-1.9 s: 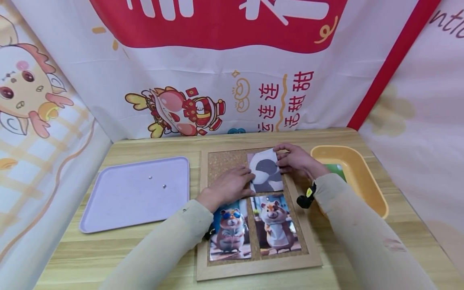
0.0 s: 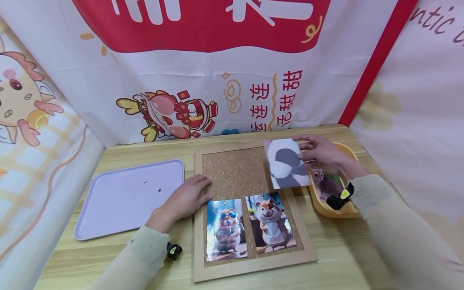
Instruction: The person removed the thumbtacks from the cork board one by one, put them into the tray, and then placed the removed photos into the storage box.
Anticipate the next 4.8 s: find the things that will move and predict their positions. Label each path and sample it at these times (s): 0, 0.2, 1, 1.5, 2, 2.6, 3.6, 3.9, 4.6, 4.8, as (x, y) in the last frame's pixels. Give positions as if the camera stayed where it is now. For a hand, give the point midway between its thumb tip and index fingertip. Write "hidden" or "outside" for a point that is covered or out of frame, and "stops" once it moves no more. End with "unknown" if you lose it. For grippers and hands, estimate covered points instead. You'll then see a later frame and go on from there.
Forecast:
grey and white cartoon photo: (286, 163) (304, 163) (330, 171) (330, 176) (330, 182) stops
right hand: (292, 147) (307, 147) (335, 158) (334, 162) (335, 165) (311, 160) (240, 235) (239, 242) stops

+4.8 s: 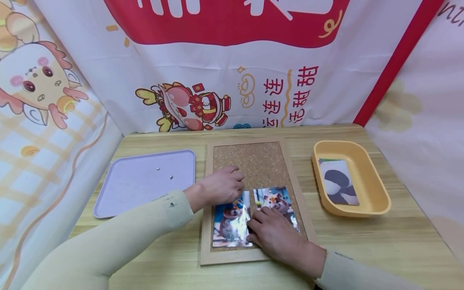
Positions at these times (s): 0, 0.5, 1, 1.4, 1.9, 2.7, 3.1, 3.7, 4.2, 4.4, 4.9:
left hand: (231, 193) (232, 191) (233, 187) (232, 186) (234, 187) (211, 180) (180, 176) (155, 175) (153, 176) (155, 175) (188, 195)
right hand: (245, 232) (244, 232) (245, 232) (245, 232) (245, 232) (244, 231) (244, 231) (244, 231) (244, 231) (244, 231) (250, 195)

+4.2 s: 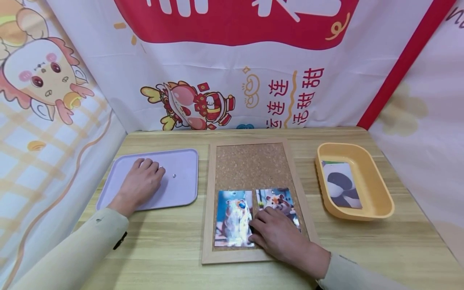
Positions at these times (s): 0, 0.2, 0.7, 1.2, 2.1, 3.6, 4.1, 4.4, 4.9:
photo of hamster in sunglasses: (234, 218) (234, 218) (234, 218) (234, 218) (230, 217) (232, 216) (237, 211) (246, 204) (278, 183)
left hand: (156, 173) (158, 173) (191, 194) (212, 228) (212, 229) unknown
right hand: (246, 231) (246, 231) (253, 195) (252, 191) (240, 202) (239, 204) (246, 197) (255, 191) (288, 172)

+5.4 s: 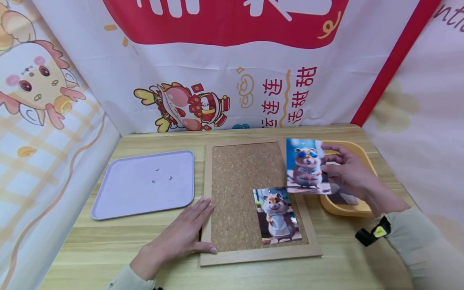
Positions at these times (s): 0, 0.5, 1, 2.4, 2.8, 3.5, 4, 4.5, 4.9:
photo of hamster in sunglasses: (307, 166) (342, 169) (349, 173) (340, 182) stops
right hand: (317, 156) (347, 158) (353, 161) (334, 161) (301, 182) (281, 222) stops

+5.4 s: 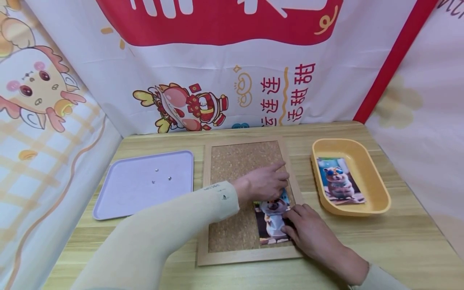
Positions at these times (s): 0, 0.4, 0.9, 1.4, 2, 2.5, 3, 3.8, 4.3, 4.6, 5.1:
left hand: (270, 189) (266, 183) (224, 171) (179, 169) (157, 172) (166, 171) (200, 180) (263, 231) stops
right hand: (279, 222) (278, 222) (278, 222) (278, 221) (278, 221) (278, 222) (279, 220) (285, 169) (283, 171) (281, 180) (278, 192)

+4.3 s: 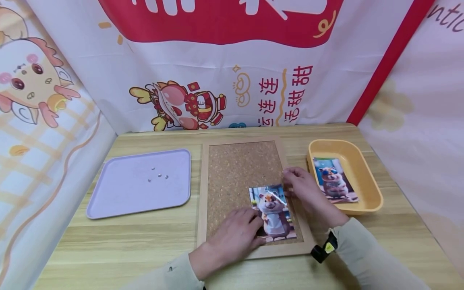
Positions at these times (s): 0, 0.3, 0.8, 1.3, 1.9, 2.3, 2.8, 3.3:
photo of hamster in white shirt: (273, 213) (272, 212) (272, 212) (273, 213) (274, 209) (279, 200) (322, 175) (351, 167)
left hand: (261, 231) (261, 231) (262, 230) (260, 230) (236, 225) (230, 225) stops
right hand: (280, 170) (278, 180) (276, 191) (276, 190) (279, 185) (286, 176) (327, 155) (350, 149)

